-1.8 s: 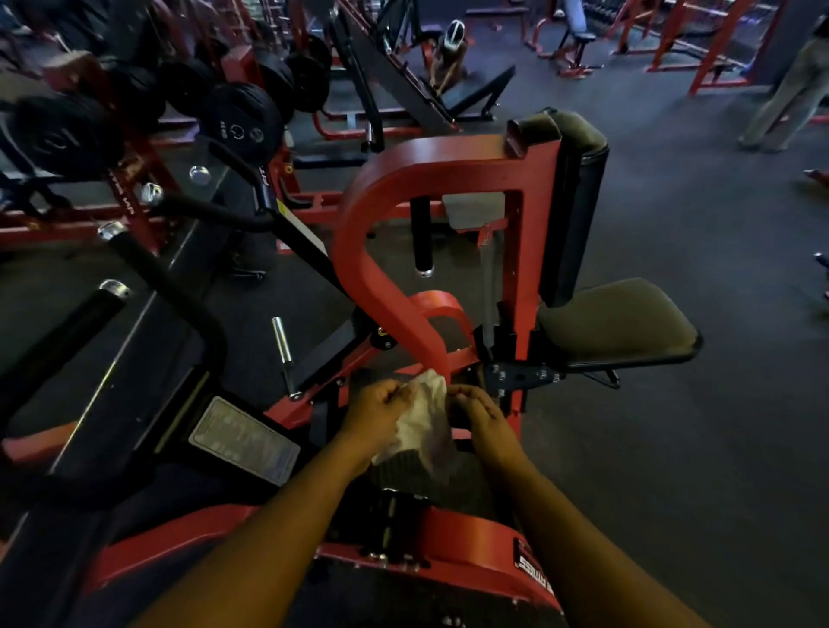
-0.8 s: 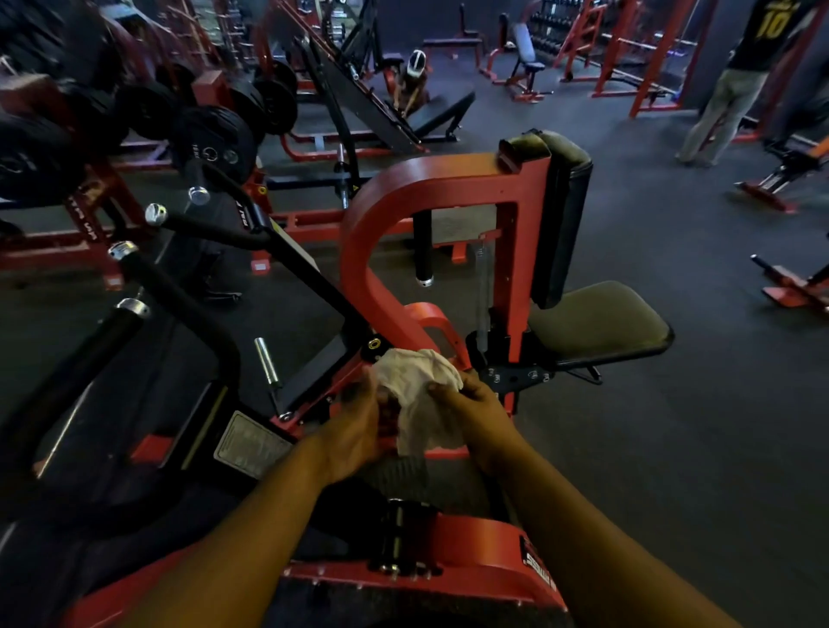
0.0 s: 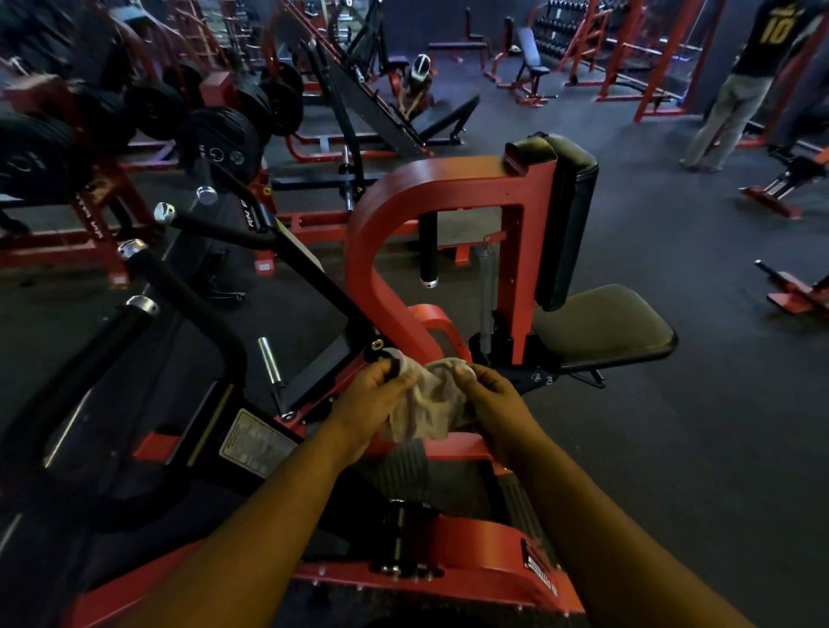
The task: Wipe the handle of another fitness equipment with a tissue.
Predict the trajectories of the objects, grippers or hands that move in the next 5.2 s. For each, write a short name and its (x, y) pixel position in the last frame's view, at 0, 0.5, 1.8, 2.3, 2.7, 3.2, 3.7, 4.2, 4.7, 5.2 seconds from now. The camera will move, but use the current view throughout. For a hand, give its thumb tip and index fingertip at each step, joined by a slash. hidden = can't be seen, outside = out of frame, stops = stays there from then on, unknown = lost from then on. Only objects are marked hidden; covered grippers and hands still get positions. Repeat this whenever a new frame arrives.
white tissue: (427, 395) (435, 379) (405, 367) (386, 346) (409, 345) (449, 299) (431, 238) (432, 235) stops
left hand: (415, 371)/(422, 369) (389, 357)/(405, 354) (393, 347)/(400, 352) (363, 345)/(376, 330) (388, 338)/(394, 330) (415, 261)/(417, 250) (428, 189)/(427, 165) stops
right hand: (455, 370)/(443, 373) (476, 361)/(475, 360) (421, 360)/(416, 353) (403, 345)/(393, 337) (435, 338)/(425, 335) (455, 296)/(458, 303) (434, 236)/(437, 219) (435, 248)/(433, 229) (409, 244)/(425, 228) (399, 248)/(439, 222)

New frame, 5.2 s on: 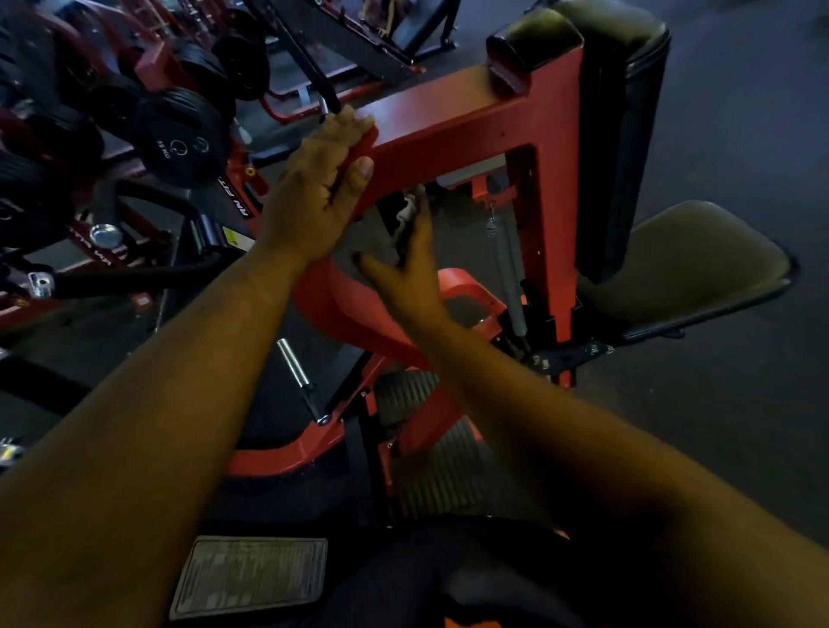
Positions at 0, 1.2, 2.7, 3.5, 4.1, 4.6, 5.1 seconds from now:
white tissue: (405, 214) hidden (403, 230) (408, 216) (411, 205) (406, 200) (410, 212)
right hand: (360, 257)/(411, 201) (357, 206)/(365, 187) (364, 272)/(415, 211) (366, 230)/(363, 200) (373, 244)/(389, 209) (363, 228)/(377, 202) (406, 232)/(413, 199)

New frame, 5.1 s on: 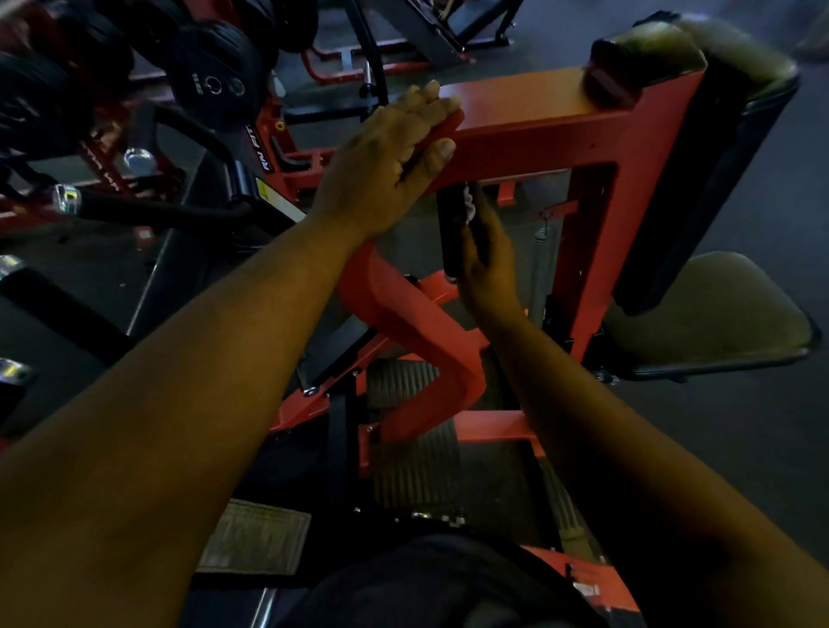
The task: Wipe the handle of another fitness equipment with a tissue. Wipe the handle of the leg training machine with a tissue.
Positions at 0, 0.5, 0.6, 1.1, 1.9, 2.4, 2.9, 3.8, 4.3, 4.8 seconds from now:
white tissue: (468, 205) (476, 197) (474, 211) (470, 206) (455, 269) (461, 297) (467, 325) outside hidden hidden
left hand: (448, 141)/(444, 97) (450, 141)/(447, 98) (448, 142)/(446, 97) (448, 142)/(448, 98) (449, 142)/(444, 98) (447, 142)/(443, 98) (448, 145)/(451, 99) outside unknown
right hand: (460, 224)/(472, 192) (458, 245)/(448, 211) (468, 249)/(450, 221) (443, 249)/(436, 206) (469, 296)/(447, 296) (439, 222)/(439, 240) (446, 317)/(457, 316) outside unknown

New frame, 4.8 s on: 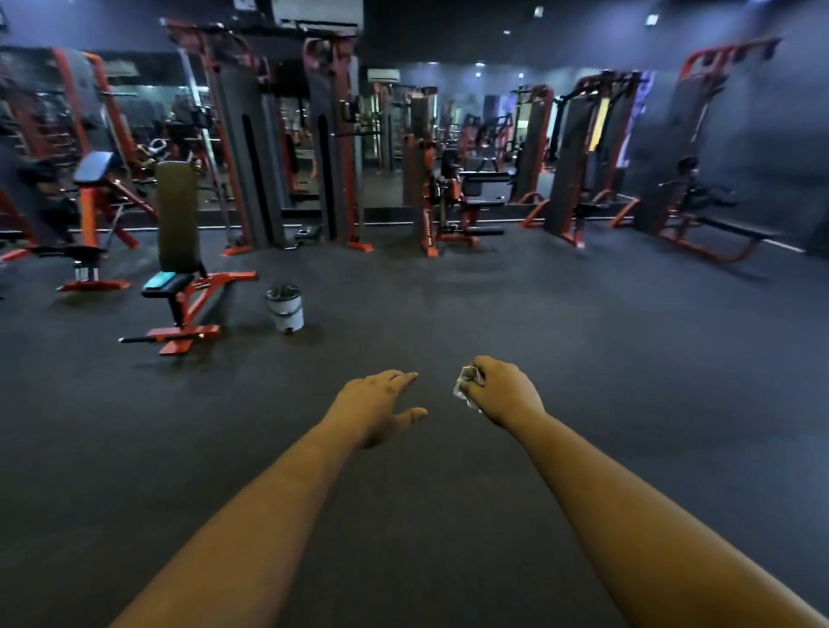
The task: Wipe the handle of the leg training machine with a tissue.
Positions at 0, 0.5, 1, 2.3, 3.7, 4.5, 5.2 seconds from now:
white tissue: (466, 385) (480, 289) (499, 243) (502, 189) (496, 170) stops
left hand: (424, 409)/(414, 369) (447, 299)/(443, 281) (478, 248)/(474, 236) (486, 190)/(484, 186) (488, 172)/(486, 170) (490, 167)/(488, 166) (486, 166)/(485, 165)
right hand: (471, 383)/(477, 388) (481, 286)/(482, 290) (501, 240)/(501, 243) (504, 188)/(503, 190) (498, 169)/(496, 170) stops

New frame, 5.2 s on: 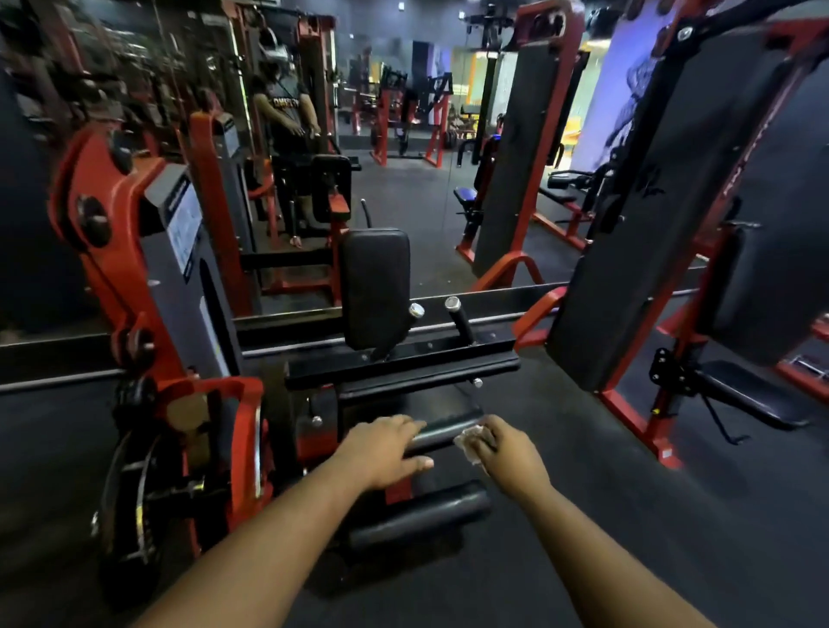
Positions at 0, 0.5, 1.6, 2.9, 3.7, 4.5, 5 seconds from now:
white tissue: (473, 442) (473, 331) hidden (465, 321) hidden (442, 310) (466, 314)
left hand: (431, 458)/(423, 415) (400, 373)/(385, 338) (378, 356)/(361, 347) (379, 357)/(361, 350) (379, 358)/(360, 350) stops
right hand: (477, 441)/(479, 440) (481, 335)/(482, 321) (437, 302)/(444, 309) (441, 338)/(463, 325) (436, 321)/(448, 308) (434, 317)/(446, 309) (467, 338)/(468, 316)

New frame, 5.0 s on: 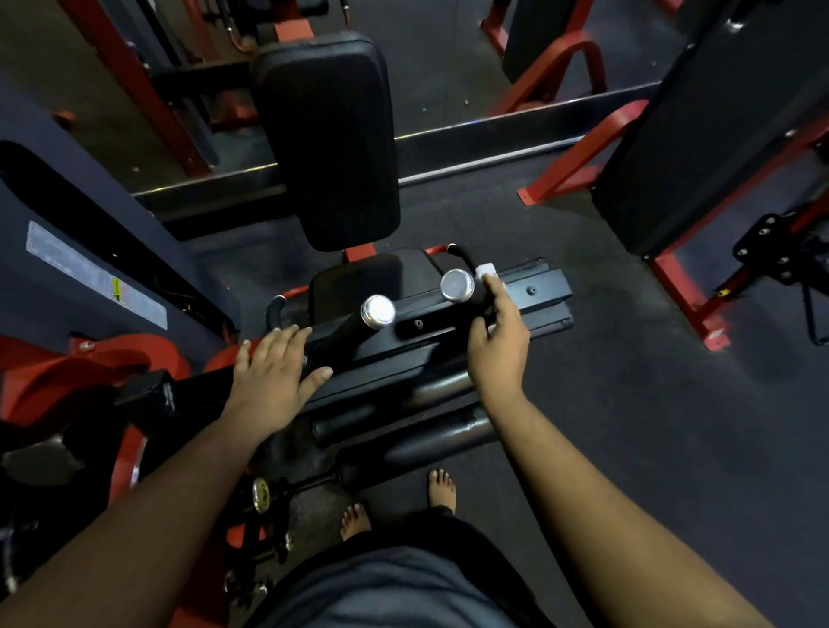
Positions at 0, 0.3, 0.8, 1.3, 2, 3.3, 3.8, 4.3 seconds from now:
white tissue: (486, 273) (501, 297) (465, 313) (454, 303) (497, 304) hidden hidden (472, 296)
right hand: (486, 324)/(490, 277) (492, 335)/(501, 296) (463, 321)/(456, 302) (505, 276)/(444, 291) (506, 308)/(494, 293) (424, 276)/(430, 257) (430, 299)/(446, 263) (420, 337)/(456, 275)

